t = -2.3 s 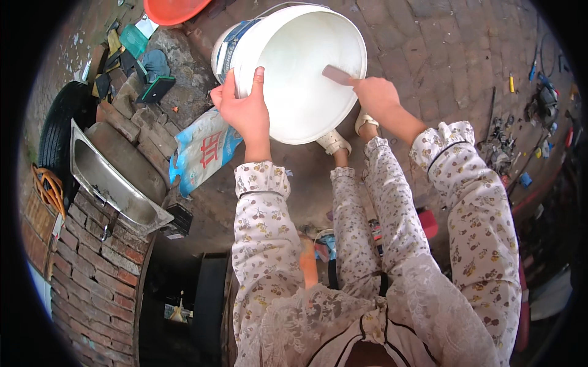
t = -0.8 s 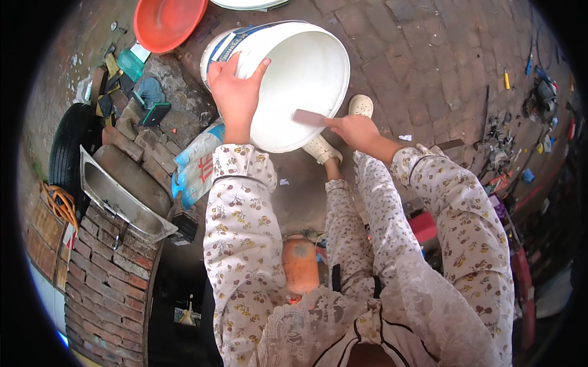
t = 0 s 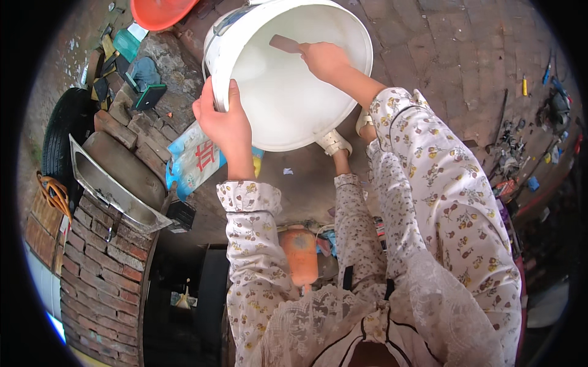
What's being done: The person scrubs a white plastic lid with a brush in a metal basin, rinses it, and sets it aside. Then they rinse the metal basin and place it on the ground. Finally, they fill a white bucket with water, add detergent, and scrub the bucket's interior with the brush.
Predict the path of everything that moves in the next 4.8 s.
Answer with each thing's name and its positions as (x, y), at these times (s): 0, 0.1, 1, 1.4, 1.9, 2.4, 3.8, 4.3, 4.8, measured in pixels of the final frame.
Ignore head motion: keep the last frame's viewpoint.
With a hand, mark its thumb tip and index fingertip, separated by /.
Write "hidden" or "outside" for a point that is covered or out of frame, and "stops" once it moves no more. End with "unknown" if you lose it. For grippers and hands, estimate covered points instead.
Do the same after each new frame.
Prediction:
white plastic bucket: (289, 73) (286, 75) (285, 72) (294, 67) (299, 62) (298, 65) (295, 54) (289, 75) (299, 67)
pink scrub brush: (292, 46) (288, 41) (300, 81) (274, 88) (319, 28) (297, 53) (342, 80) (292, 42) (323, 57)
left hand: (231, 82)/(214, 76) (232, 85)/(211, 78) (252, 82)/(231, 62) (261, 66)/(240, 51) (259, 44)/(238, 34) (269, 62)/(249, 42) (260, 88)/(203, 66) (253, 89)/(230, 67) (286, 95)/(261, 65)
right hand: (309, 55)/(306, 52) (301, 52)/(297, 47) (316, 93)/(307, 86) (274, 91)/(271, 91) (336, 41)/(330, 34) (300, 62)/(295, 54) (364, 89)/(351, 91) (300, 53)/(298, 43) (298, 65)/(297, 61)

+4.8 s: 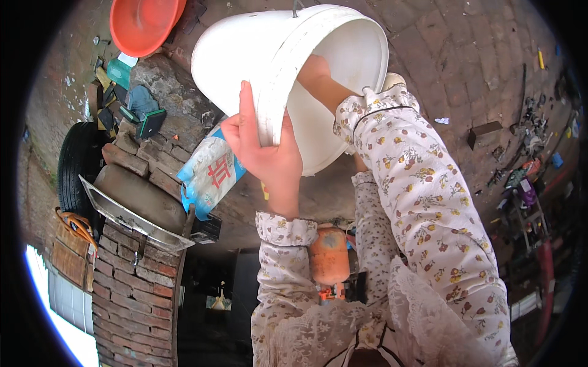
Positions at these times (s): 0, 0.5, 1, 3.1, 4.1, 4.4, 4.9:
white plastic bucket: (289, 78) (302, 70) (310, 79) (301, 88) (292, 84) (289, 95) (297, 93)
pink scrub brush: (323, 55) (364, 72) (278, 40) (252, 88) (231, 89) (275, 38) (327, 142)
left hand: (282, 112)/(245, 85) (272, 60)/(235, 35) (272, 73)/(245, 42) (254, 72)/(231, 43) (223, 79)/(201, 54) (247, 78)/(226, 45) (249, 69)/(231, 39)
right hand: (299, 66)/(297, 62) (386, 91)/(375, 79) (286, 58)/(283, 51) (263, 96)/(260, 93) (246, 93)/(248, 91) (283, 58)/(281, 56) (340, 163)/(334, 151)

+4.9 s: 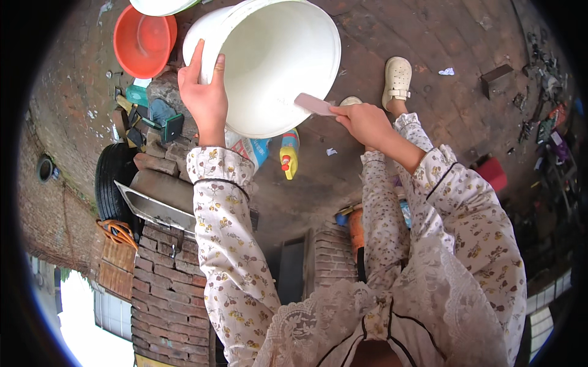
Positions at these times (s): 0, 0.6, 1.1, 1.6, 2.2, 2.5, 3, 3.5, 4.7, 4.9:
white plastic bucket: (268, 66) (268, 62) (252, 63) (282, 76) (279, 61) (278, 56) (271, 62) (277, 63) (272, 67) (270, 67)
pink scrub brush: (321, 107) (311, 94) (294, 71) (277, 56) (318, 88) (331, 66) (280, 54) hidden (304, 51) (274, 40)
left hand: (224, 58)/(204, 42) (232, 29)/(214, 14) (216, 110)/(196, 107) (251, 80)/(230, 75) (245, 56)/(223, 53) (240, 43)/(220, 41) (255, 59)/(228, 45) (261, 67)/(232, 53) (239, 55)/(215, 50) (242, 47)/(217, 40)
right hand: (337, 124)/(330, 115) (329, 104)/(323, 95) (311, 75)/(306, 70) (285, 64)/(280, 61) (340, 92)/(336, 87) (358, 73)/(344, 64) (286, 61)/(282, 57) (265, 96)/(263, 98) (322, 58)/(321, 56) (284, 54)/(282, 52)

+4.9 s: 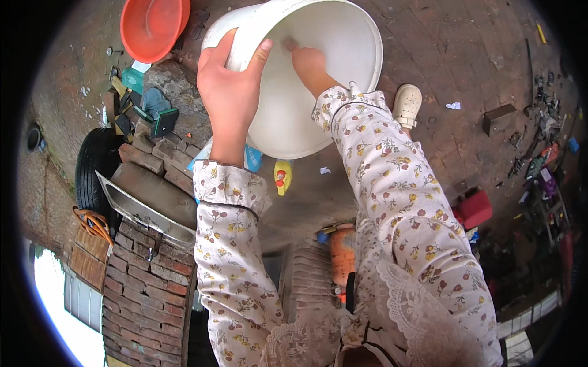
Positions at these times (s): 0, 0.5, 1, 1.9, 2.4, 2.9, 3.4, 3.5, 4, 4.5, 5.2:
white plastic bucket: (296, 75) (305, 69) (314, 72) (301, 63) (301, 75) (279, 78) (282, 74) (280, 73) (292, 76) (292, 80) (288, 75)
pink scrub brush: (291, 45) (293, 70) (355, 106) (356, 89) (346, 82) (295, 68) (304, 120) (353, 104) (338, 85) (304, 85) (291, 59)
left hand: (270, 46)/(241, 32) (289, 60)/(260, 41) (310, 47)/(273, 31) (254, 81)/(186, 74) (245, 112)/(236, 116) (221, 97)/(204, 92) (245, 78)/(216, 79) (246, 75)/(217, 74) (285, 81)/(250, 70) (266, 98)/(237, 88) (238, 78)/(216, 71)
right hand: (299, 62)/(297, 60) (298, 79)/(295, 78) (373, 119)/(365, 110) (376, 97)/(363, 96) (365, 95)/(366, 98) (302, 68)/(294, 65) (322, 124)/(315, 123) (380, 111)/(367, 104) (353, 93)/(351, 91) (315, 91)/(316, 88) (280, 33)/(276, 26)

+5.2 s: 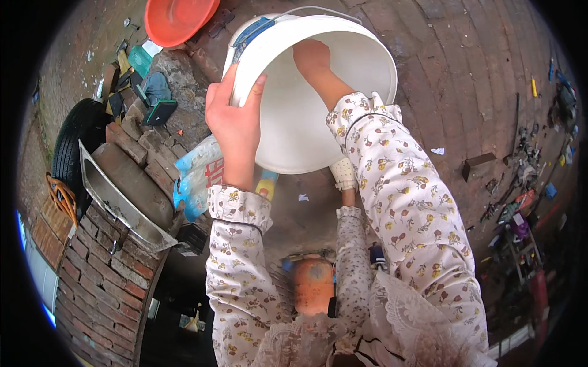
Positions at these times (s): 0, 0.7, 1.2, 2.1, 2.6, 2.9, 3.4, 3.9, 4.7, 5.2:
white plastic bucket: (308, 92) (295, 84) (293, 85) (323, 77) (339, 79) (345, 89) (436, 104) (521, 105) hidden hidden
pink scrub brush: (297, 81) (291, 52) (287, 90) (318, 62) (325, 127) (404, 142) (540, 129) hidden hidden hidden
left hand: (261, 81)/(239, 68) (214, 73)/(213, 72) (224, 74)/(214, 70) (282, 49)/(256, 38) (335, 69)/(302, 50) (316, 92)/(285, 91) (331, 118)/(326, 112) (366, 95)/(374, 100) unknown
right hand: (295, 53)/(293, 45) (286, 56)/(283, 54) (300, 94)/(297, 91) (324, 77)/(322, 72) (329, 133)/(326, 125) (444, 183)/(415, 159) (517, 150)/(518, 153) (578, 169)/(566, 166) unknown

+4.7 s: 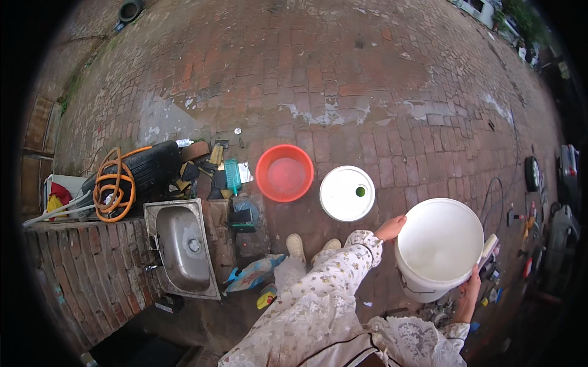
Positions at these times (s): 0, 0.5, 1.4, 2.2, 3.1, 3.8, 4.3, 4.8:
white plastic bucket: (438, 248) (434, 243) (351, 69) (300, 129) (189, 314) (187, 302) (181, 291) (175, 304)
pink scrub brush: (487, 251) (484, 201) (311, 3) (340, 49) (139, 277) (150, 269) (158, 273) (167, 249)
left hand: (405, 217)/(407, 216) (395, 213)/(399, 223) (320, 101)/(329, 101) (253, 184)/(253, 172) (196, 315)/(195, 309) (193, 321)/(195, 322) (194, 310)/(194, 312) (183, 324)/(183, 327)
right hand: (475, 266)/(466, 270) (477, 210)/(476, 226) (315, 16)/(334, 16) (351, 88)/(351, 89) (159, 295)/(166, 278) (160, 264)/(156, 260) (159, 257)/(158, 260) (170, 245)/(172, 247)

